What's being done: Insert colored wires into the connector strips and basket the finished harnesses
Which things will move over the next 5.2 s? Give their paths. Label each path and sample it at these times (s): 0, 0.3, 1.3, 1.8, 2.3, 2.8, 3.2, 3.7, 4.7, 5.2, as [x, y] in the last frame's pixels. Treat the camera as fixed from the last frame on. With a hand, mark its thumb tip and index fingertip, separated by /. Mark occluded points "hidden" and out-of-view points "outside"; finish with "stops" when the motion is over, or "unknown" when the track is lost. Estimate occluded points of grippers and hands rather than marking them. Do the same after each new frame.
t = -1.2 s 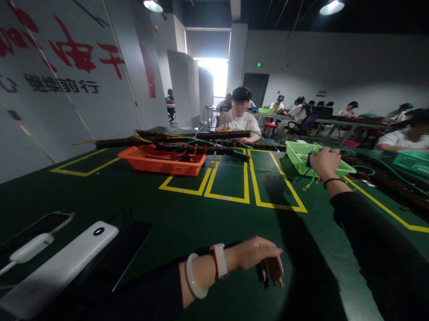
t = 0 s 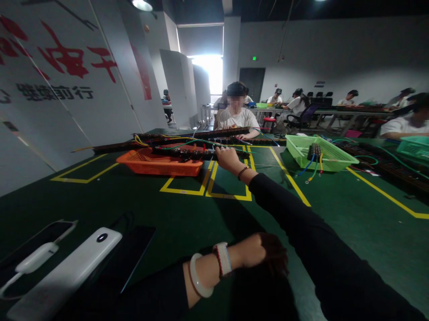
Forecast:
black connector strip with colored wires: [188, 153] [189, 156] [207, 137] [256, 153] [275, 153] [233, 209] [214, 215] [216, 223] [205, 214] [207, 215]
left hand: [286, 251]/[287, 258] [222, 187]/[230, 189] [212, 162]/[208, 152] [246, 172]/[257, 174] [251, 178]/[248, 178] [220, 209]/[216, 201] [201, 221]/[201, 203] [232, 226]/[233, 206] [272, 227]/[284, 239] [268, 224]/[274, 234]
right hand: [220, 155]/[219, 153] [223, 157]/[223, 155] [235, 210]/[233, 198] [240, 252]/[224, 237] [278, 214]/[263, 206] [305, 200]/[279, 199] [287, 226]/[269, 216] [281, 246]/[262, 226] [270, 235]/[268, 236] [270, 236]/[270, 235]

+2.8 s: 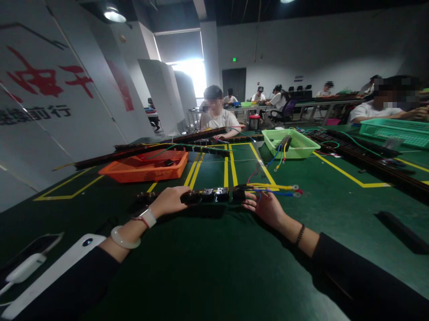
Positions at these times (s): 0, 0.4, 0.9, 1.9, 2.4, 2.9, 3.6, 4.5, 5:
black connector strip with colored wires: [191, 197] [180, 206] [173, 209] [170, 205] [169, 205] stops
left hand: [194, 202]/[192, 197] [180, 216]/[181, 201] [203, 215]/[205, 198] [238, 211]/[248, 219] [235, 209]/[239, 216] stops
right hand: [266, 184]/[247, 187] [248, 207]/[236, 203] [243, 225]/[231, 212] [241, 219]/[240, 220] [236, 219]/[238, 218] [242, 222]/[244, 224] [244, 204]/[246, 205] [244, 223]/[254, 227] [247, 209]/[255, 214]

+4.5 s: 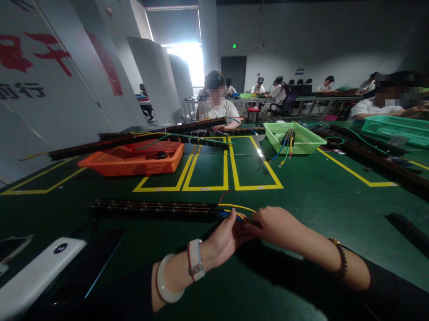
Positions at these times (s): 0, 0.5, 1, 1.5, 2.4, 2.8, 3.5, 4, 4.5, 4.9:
left hand: [234, 209]/[246, 218] [236, 212]/[244, 221] [239, 214]/[244, 219] [242, 216]/[251, 227] [247, 221]/[251, 236] [248, 221]/[253, 238] [240, 212]/[256, 223] [238, 211]/[245, 215] [240, 214]/[242, 219] [238, 216]/[242, 220]
right hand: [247, 226]/[258, 230] [250, 209]/[258, 214] [242, 233]/[244, 222] [255, 219]/[249, 221] [241, 209]/[239, 201] [239, 217]/[236, 213] [240, 213]/[238, 216] [240, 218]/[236, 213] [240, 219]/[244, 218] [242, 228]/[244, 226]

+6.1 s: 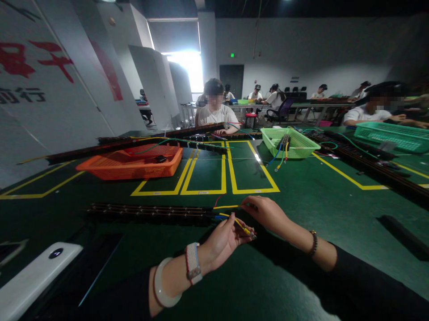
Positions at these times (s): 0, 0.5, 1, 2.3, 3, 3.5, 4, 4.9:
left hand: [237, 215]/[245, 222] [237, 216]/[245, 220] [238, 216]/[243, 218] [235, 217]/[242, 222] [238, 218]/[247, 233] [241, 220]/[245, 238] [242, 221]/[250, 236] [233, 213]/[238, 218]
right hand: [245, 207]/[243, 207] [247, 213]/[247, 214] [245, 228]/[242, 224] [247, 228]/[242, 220] [247, 222]/[241, 218] [244, 217]/[240, 210] [233, 219]/[237, 218] [234, 224]/[236, 224]

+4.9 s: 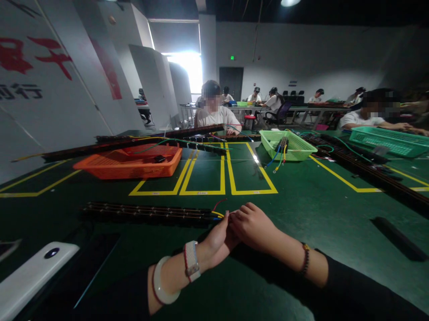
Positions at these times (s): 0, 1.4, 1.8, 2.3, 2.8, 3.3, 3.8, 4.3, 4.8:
left hand: [233, 213]/[237, 218] [231, 210]/[244, 222] [235, 214]/[245, 225] [233, 214]/[241, 224] [236, 216]/[244, 223] [238, 218]/[242, 229] [236, 217]/[243, 226] [239, 218]/[251, 234] [241, 219]/[249, 240]
right hand: [233, 224]/[235, 225] [240, 207]/[248, 212] [241, 207]/[247, 210] [241, 228]/[252, 233] [241, 230]/[251, 234] [242, 211]/[252, 216] [237, 226]/[250, 228] [244, 221]/[253, 223] [243, 218]/[244, 209]

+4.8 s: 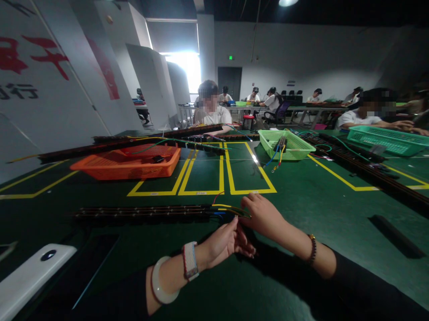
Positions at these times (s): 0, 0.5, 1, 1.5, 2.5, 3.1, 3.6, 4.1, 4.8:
left hand: [240, 218]/[248, 240] [239, 219]/[248, 241] [235, 215]/[256, 238] [235, 215]/[254, 235] [234, 216]/[236, 218] [235, 215]/[238, 221] [234, 217]/[238, 222] [236, 216]/[239, 220] [234, 215]/[241, 219]
right hand: [242, 218]/[242, 209] [235, 218]/[234, 217] [234, 215]/[234, 220] [235, 219]/[234, 222] [235, 223]/[235, 222] [236, 223]/[237, 222] [239, 225]/[244, 226] [247, 224]/[245, 225] [241, 209]/[248, 210]

